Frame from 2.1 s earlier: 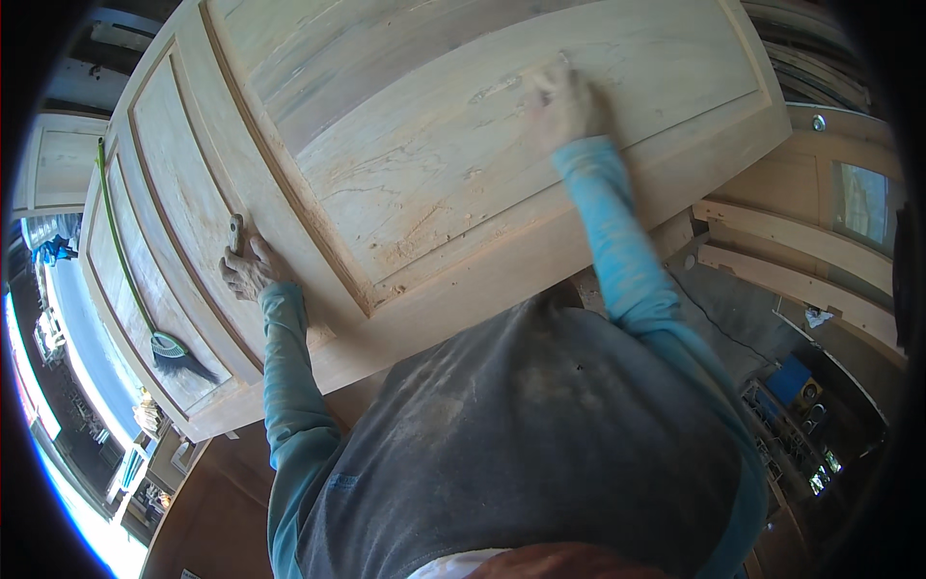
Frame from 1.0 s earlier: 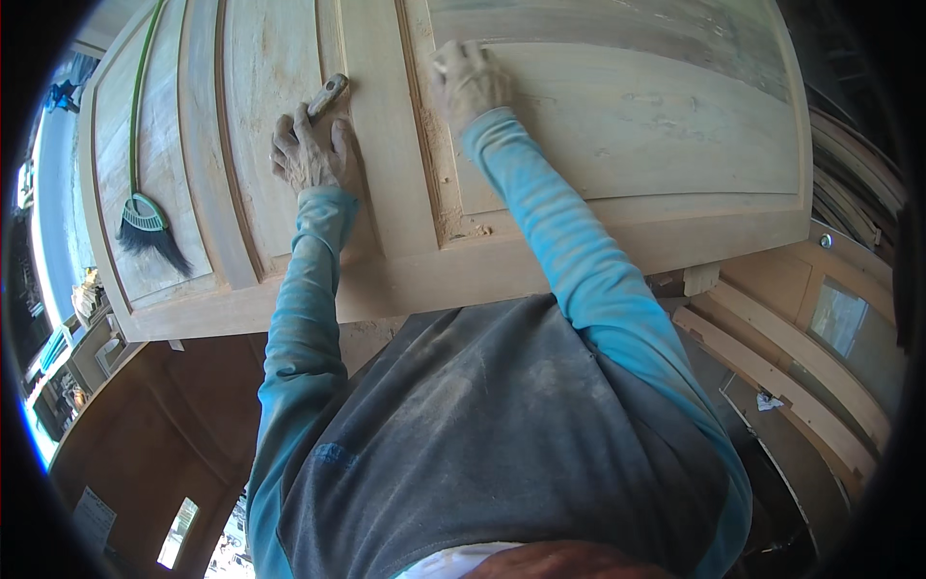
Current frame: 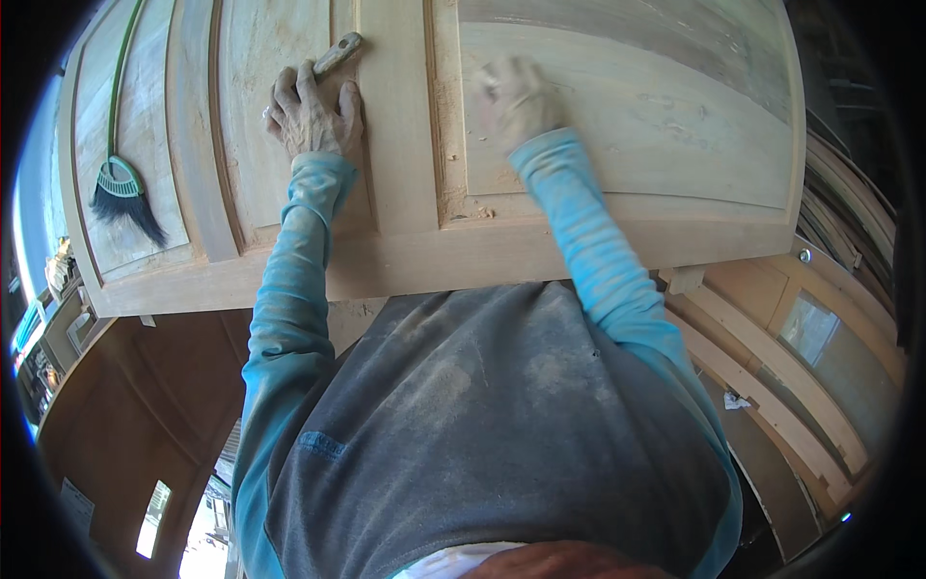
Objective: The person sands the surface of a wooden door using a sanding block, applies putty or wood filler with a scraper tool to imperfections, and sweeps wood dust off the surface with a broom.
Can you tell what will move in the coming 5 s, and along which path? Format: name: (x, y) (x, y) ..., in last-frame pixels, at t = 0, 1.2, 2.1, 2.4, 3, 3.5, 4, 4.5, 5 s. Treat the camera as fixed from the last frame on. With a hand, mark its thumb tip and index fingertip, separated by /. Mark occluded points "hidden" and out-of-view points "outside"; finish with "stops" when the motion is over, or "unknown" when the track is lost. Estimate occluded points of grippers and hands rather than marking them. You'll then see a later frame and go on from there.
small sanding block: (486, 83) (708, 169) (657, 128) (612, 111) (630, 107) (544, 69) (731, 117) (775, 186) (768, 185)
left hand: (350, 88)/(308, 64) (329, 90)/(295, 67) (304, 81)/(263, 77) (307, 82)/(265, 76) (299, 89)/(263, 88) (290, 81)/(251, 82) (285, 86)/(247, 89) (291, 83)/(252, 87) (297, 80)/(254, 82)
right hand: (472, 82)/(496, 79) (695, 160)/(699, 172) (671, 134)/(678, 116) (610, 124)/(620, 104) (634, 118)/(637, 104) (543, 87)/(556, 79) (727, 112)/(730, 121) (770, 177)/(772, 187) (757, 174)/(759, 185)

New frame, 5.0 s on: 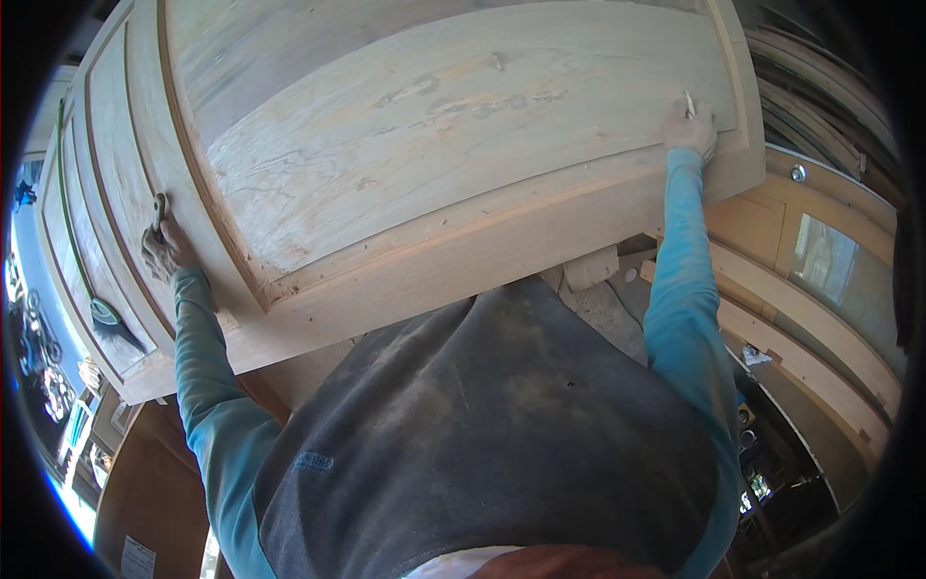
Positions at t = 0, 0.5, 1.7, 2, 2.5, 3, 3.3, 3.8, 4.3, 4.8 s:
small sanding block: (690, 106) (407, 113) (646, 35) (638, 19) (554, 46) (577, 11) (267, 212) (254, 224) (447, 143) (675, 87)
left hand: (167, 221)/(147, 230) (174, 224)/(154, 228) (331, 142)/(271, 126) (564, 151)/(517, 91) (310, 200)/(256, 187) (216, 307)/(194, 306) (219, 308)/(197, 305) (215, 314)/(196, 310) (238, 252)/(199, 244) (337, 260)/(301, 243)
right hand: (667, 96)/(679, 109) (395, 124)/(408, 117) (640, 29)/(635, 32) (626, 12)/(642, 23) (540, 50)/(557, 51) (539, 14)/(549, 16) (267, 215)/(263, 196) (271, 212)/(269, 205) (442, 160)/(447, 153) (672, 85)/(681, 88)

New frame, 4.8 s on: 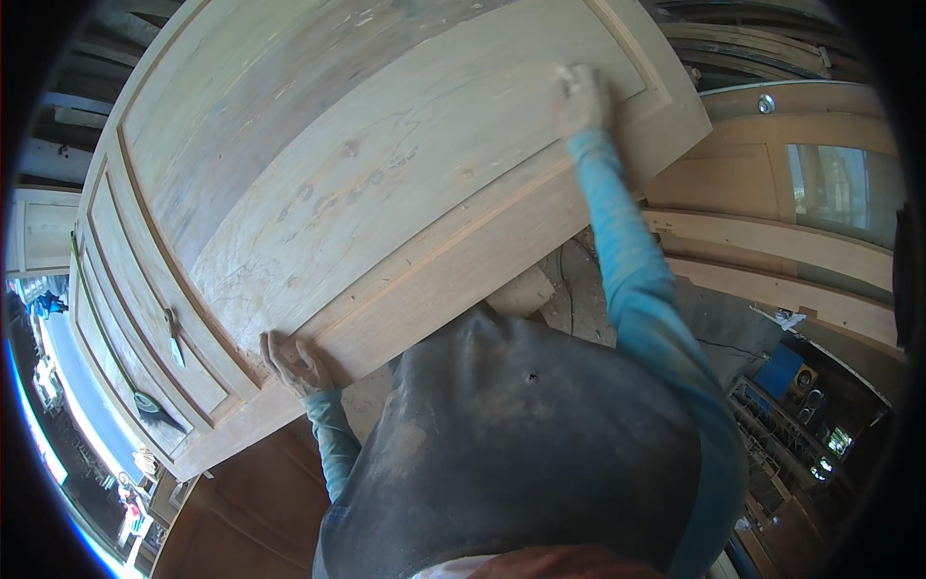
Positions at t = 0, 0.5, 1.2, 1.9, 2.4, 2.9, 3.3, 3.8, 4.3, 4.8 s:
small sanding block: (563, 80) (554, 83) (364, 271) (323, 384) (332, 413) (355, 438) (411, 437) (447, 427) (431, 467) (476, 525)
metal scraper with wooden handle: (174, 336) (174, 336) (174, 336) (174, 336) (174, 336) (174, 336) (174, 336) (135, 384) (315, 519) (459, 556)
left hand: (299, 341)/(269, 333) (300, 345)/(272, 336) (336, 334)/(302, 320) (340, 388)/(306, 385) (346, 411)/(326, 415) (364, 438)/(352, 442) (416, 440)/(416, 444) (446, 428)/(455, 428) (426, 467)/(430, 464) (469, 527)/(468, 524)
right hand: (559, 80)/(570, 78) (552, 76)/(558, 77) (348, 291)/(356, 276) (333, 349)/(316, 321) (323, 325)/(300, 299) (251, 346)/(235, 322) (185, 284)/(167, 284) (143, 340)/(135, 333) (313, 495)/(310, 494) (449, 540)/(455, 546)

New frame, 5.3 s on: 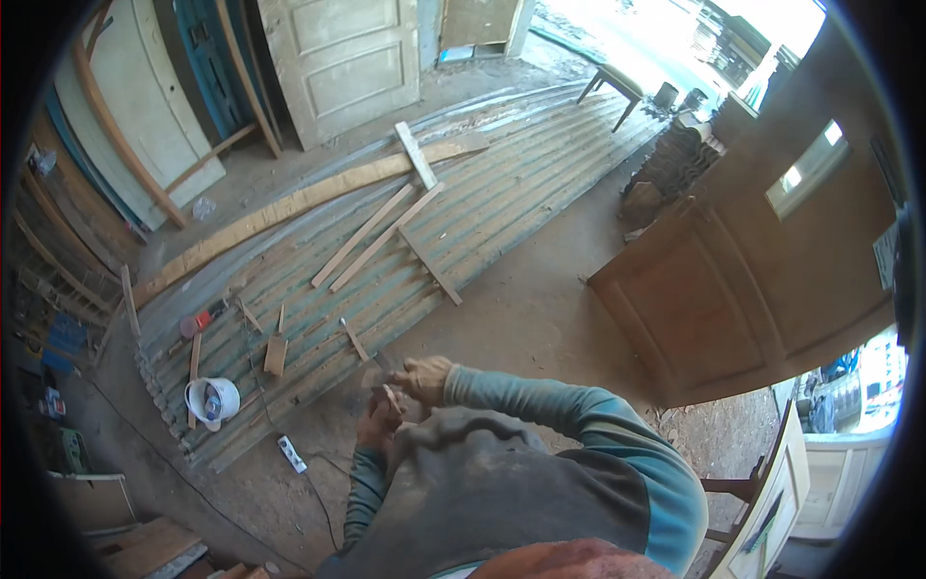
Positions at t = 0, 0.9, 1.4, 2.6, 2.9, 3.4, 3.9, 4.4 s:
left hand: (384, 402)/(387, 388) (302, 375)/(302, 382) (433, 474)/(440, 483) (446, 566)/(453, 560) (460, 562)/(466, 554) (554, 527)/(552, 517) (613, 566)/(611, 558) (744, 564)/(742, 562)
right hand: (409, 392)/(388, 377) (300, 358)/(301, 348) (404, 356)/(409, 350) (326, 517)/(327, 512) outside/(349, 578) (410, 578)/(407, 573) outside outside

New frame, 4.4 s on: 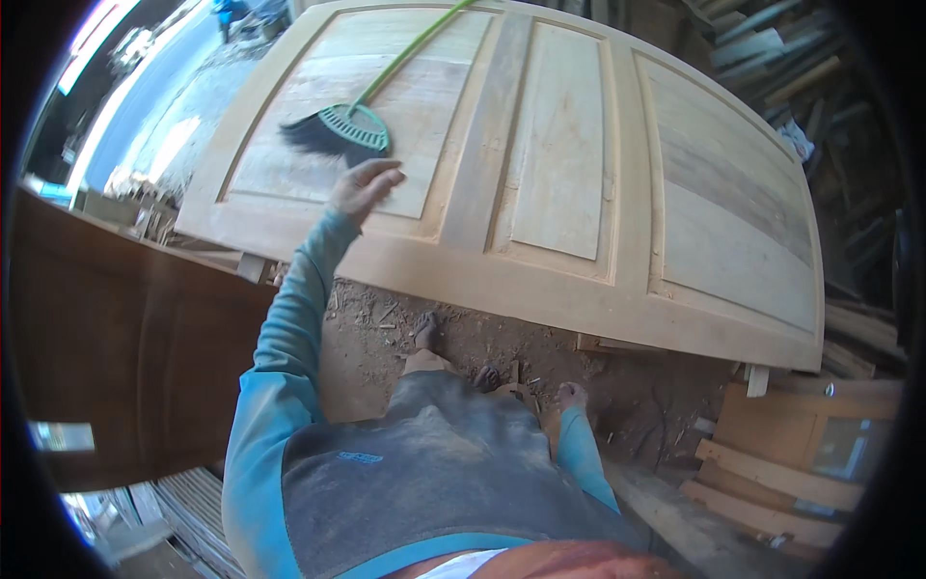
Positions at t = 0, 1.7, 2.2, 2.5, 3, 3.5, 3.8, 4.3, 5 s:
green broom with black bristles: (380, 78) outside outside outside (742, 521) (804, 455) (827, 396) (846, 267) (826, 228)
left hand: (395, 177)/(397, 168) outside outside (654, 567)/(658, 562) (697, 511)/(701, 501) (772, 425)/(767, 413) (781, 371)/(775, 369) (784, 380)/(779, 371) (776, 383)/(769, 370)
right hand: (561, 385)/(562, 383) outside outside outside (713, 538)/(706, 540) (774, 472)/(766, 477) (806, 405)/(803, 412) (836, 288)/(831, 289) (829, 257)/(826, 252)

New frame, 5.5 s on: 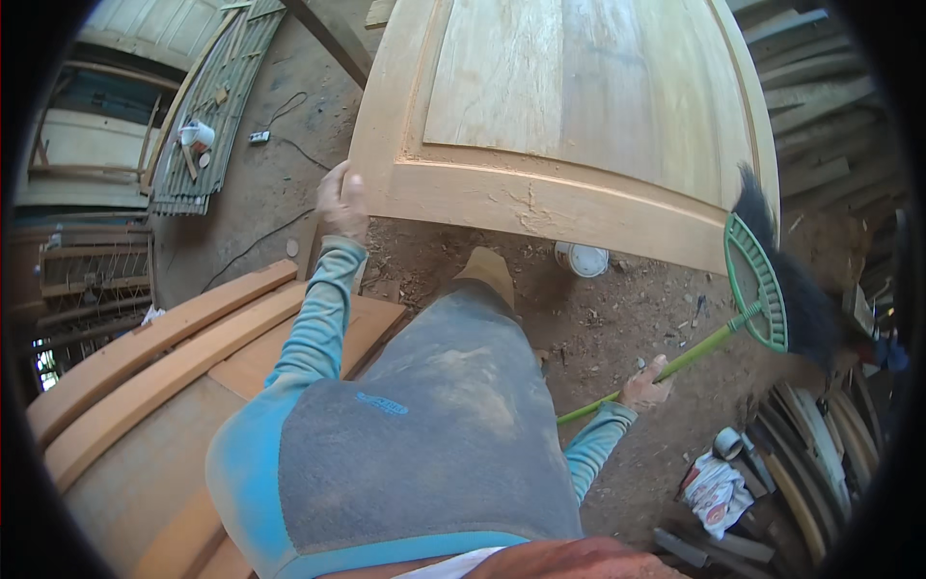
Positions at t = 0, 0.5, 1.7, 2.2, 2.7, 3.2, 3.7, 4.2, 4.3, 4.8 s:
green broom with black bristles: (712, 342) (743, 211) (737, 162) (737, 162) (737, 162) (737, 162) (737, 162) (737, 162) (737, 162) hidden
left hand: (355, 177)/(346, 165) (515, 116)/(474, 83) (549, 316)/(529, 288) (475, 398)/(458, 379) (417, 325)/(403, 320) (382, 367)/(379, 368) (287, 307)/(287, 309) (287, 255)/(293, 257) (290, 257)/(293, 260) (267, 226)/(271, 232)
right hand: (662, 357)/(664, 361) (722, 256)/(724, 257) (643, 325)/(649, 312) (562, 347)/(563, 330) (479, 282)/(480, 266) (341, 229)/(346, 214) (277, 196)/(285, 186) (261, 128)/(265, 119) (257, 112)/(259, 104) (237, 110)/(244, 105)

